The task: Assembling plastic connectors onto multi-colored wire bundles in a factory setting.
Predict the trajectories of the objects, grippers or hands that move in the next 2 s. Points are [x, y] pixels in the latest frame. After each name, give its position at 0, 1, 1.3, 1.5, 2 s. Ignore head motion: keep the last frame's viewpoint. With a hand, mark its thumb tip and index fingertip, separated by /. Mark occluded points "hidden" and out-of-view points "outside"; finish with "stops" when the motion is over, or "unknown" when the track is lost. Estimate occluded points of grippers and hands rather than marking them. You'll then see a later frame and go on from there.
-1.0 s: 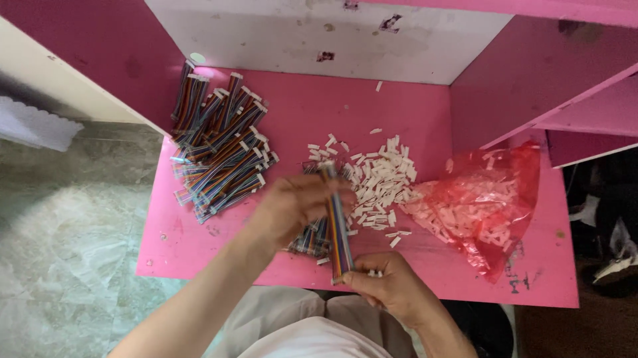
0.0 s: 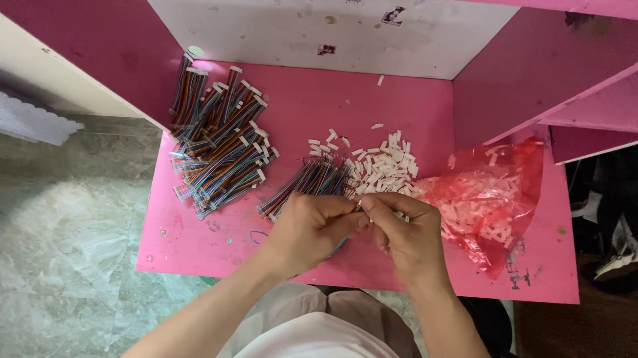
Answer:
multi-colored ribbon wire bundle: [339, 242] [324, 247] [312, 236] [312, 257] [310, 258]
handful of white plastic connectors: hidden [381, 248] [378, 235] [374, 241] [387, 264]
left hand: [361, 221]/[352, 236] [350, 220]/[353, 222] [336, 214]/[340, 211] [349, 244]/[352, 242] [341, 253]/[350, 246]
right hand: [370, 202]/[364, 203] [361, 201]/[357, 197] [379, 207]/[360, 195] [365, 214]/[356, 206] [356, 235]/[348, 230]

